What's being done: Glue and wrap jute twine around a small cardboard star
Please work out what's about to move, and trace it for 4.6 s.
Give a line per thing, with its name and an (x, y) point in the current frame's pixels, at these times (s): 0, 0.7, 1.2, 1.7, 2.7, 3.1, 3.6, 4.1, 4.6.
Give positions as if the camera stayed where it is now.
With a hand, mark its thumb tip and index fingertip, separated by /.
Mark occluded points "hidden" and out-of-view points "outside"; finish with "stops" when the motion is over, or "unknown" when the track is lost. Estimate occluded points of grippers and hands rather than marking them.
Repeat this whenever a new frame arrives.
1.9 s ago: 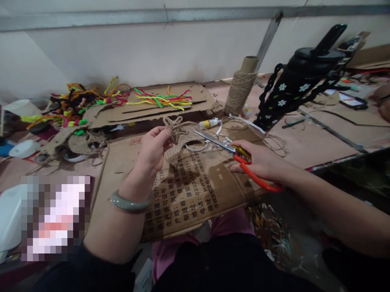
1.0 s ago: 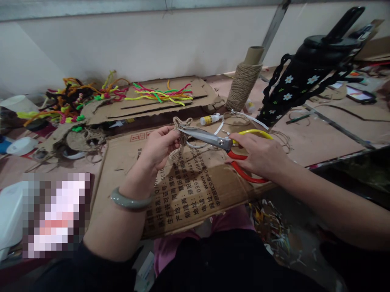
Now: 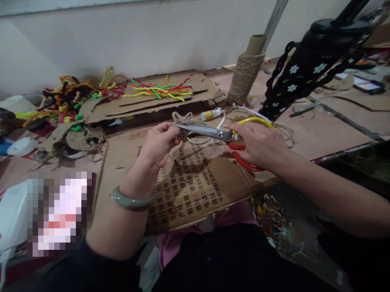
small jute twine star: (181, 125) (183, 126) (181, 126) (185, 129) stops
red and yellow handled scissors: (227, 135) (225, 136) (241, 125) (238, 149) stops
left hand: (185, 128)/(180, 128) (186, 131)/(184, 131) (182, 130)/(177, 130) (186, 131)/(181, 130) (188, 130)/(186, 132) (190, 134)/(187, 135) (190, 131)/(187, 133) stops
right hand: (226, 147)/(230, 130) (230, 141)/(227, 131) (230, 132)/(235, 120) (245, 147)/(238, 141) (192, 126)/(191, 128) (192, 126)/(192, 129) (193, 126)/(192, 128) (193, 127)/(193, 129) (190, 126)/(190, 128)

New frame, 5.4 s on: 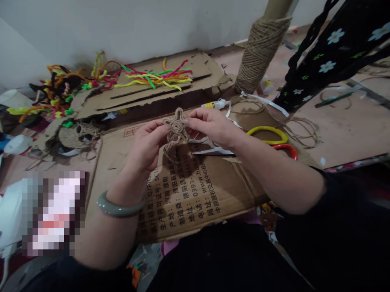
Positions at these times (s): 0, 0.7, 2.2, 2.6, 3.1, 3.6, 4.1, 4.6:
small jute twine star: (178, 127) (182, 127) (175, 110) (181, 120) (178, 118) (176, 122) (150, 132) (151, 180)
left hand: (175, 128)/(173, 126) (179, 126)/(178, 130) (175, 126)/(172, 124) (177, 131)/(175, 132) (180, 129)/(178, 127) (170, 125)/(167, 125) (144, 132)/(140, 130) (141, 165)/(140, 162)
right hand: (183, 121)/(185, 126) (187, 118)/(187, 120) (187, 122)/(188, 124) (189, 113)/(191, 120) (186, 121)/(188, 124) (187, 124)/(189, 128) (189, 119)/(190, 123) (187, 123)/(186, 125)

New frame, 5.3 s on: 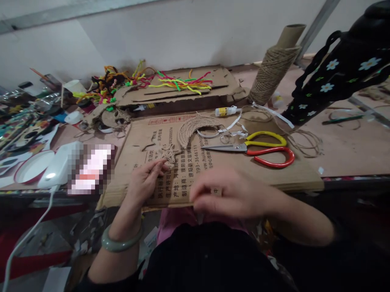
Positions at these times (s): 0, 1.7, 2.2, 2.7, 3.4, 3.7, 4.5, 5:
left hand: (163, 164)/(168, 161) (163, 165)/(165, 162) (155, 158)/(164, 163) (198, 107)/(199, 113) (192, 129)/(203, 115) (192, 131)/(204, 119) (186, 110)/(194, 110) (177, 101)/(177, 116)

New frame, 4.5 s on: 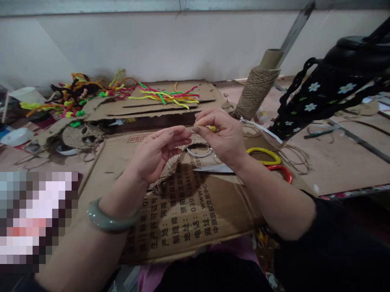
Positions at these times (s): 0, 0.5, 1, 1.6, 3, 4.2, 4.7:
jute twine crescent moon: (175, 158) (175, 158) (175, 158) (181, 144) (184, 140) (178, 104) (182, 108)
left hand: (174, 130)/(184, 130) (163, 120)/(163, 138) (169, 124)/(167, 138) (175, 129)/(172, 136) (176, 134)/(170, 128) (182, 135)/(180, 132) (186, 138)/(183, 133)
right hand: (195, 125)/(195, 130) (214, 117)/(218, 123) (202, 136)/(206, 139) (205, 133)/(204, 134) (204, 126)/(202, 123) (188, 131)/(184, 134) (186, 136)/(187, 140)

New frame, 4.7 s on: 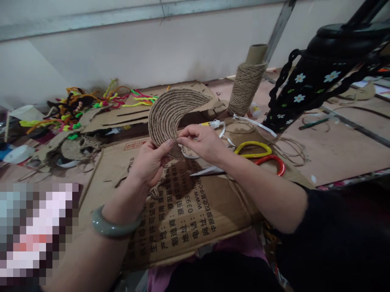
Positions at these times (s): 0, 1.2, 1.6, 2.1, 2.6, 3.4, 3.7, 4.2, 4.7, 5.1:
jute twine crescent moon: (166, 114) (176, 116) (177, 119) (171, 133) (152, 124) (150, 123) (150, 126) (164, 163) (162, 172) (155, 123)
left hand: (177, 141)/(175, 136) (183, 145)/(181, 138) (168, 134)/(171, 137) (171, 137)/(171, 137) (157, 130)/(157, 132) (171, 139)/(170, 135) (167, 135)/(166, 133) (153, 129)/(154, 132) (149, 129)/(148, 135) (160, 131)/(161, 132)
right hand: (177, 139)/(179, 143) (176, 136)/(182, 143) (179, 136)/(185, 143) (181, 144)/(183, 148) (181, 142)/(181, 146) (178, 140)/(180, 146) (180, 140)/(183, 146) (188, 153)/(194, 158) (187, 159)/(193, 163) (185, 134)/(186, 139)

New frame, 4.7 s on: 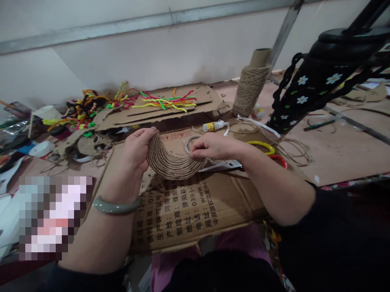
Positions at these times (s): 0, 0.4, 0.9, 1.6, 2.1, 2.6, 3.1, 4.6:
jute twine crescent moon: (169, 165) (164, 121) (153, 123) (152, 120) (150, 120) (148, 120) stops
left hand: (157, 127)/(157, 133) (168, 129)/(169, 130) (174, 134)/(172, 133) (173, 132)/(170, 130) (172, 132)/(168, 130) (171, 132)/(167, 127) stops
right hand: (192, 155)/(198, 160) (191, 132)/(191, 137) (196, 127)/(194, 133) (240, 163)/(237, 163) (239, 151)/(239, 151) (230, 143)/(231, 144) (230, 131)/(228, 134) (248, 125)/(245, 128)

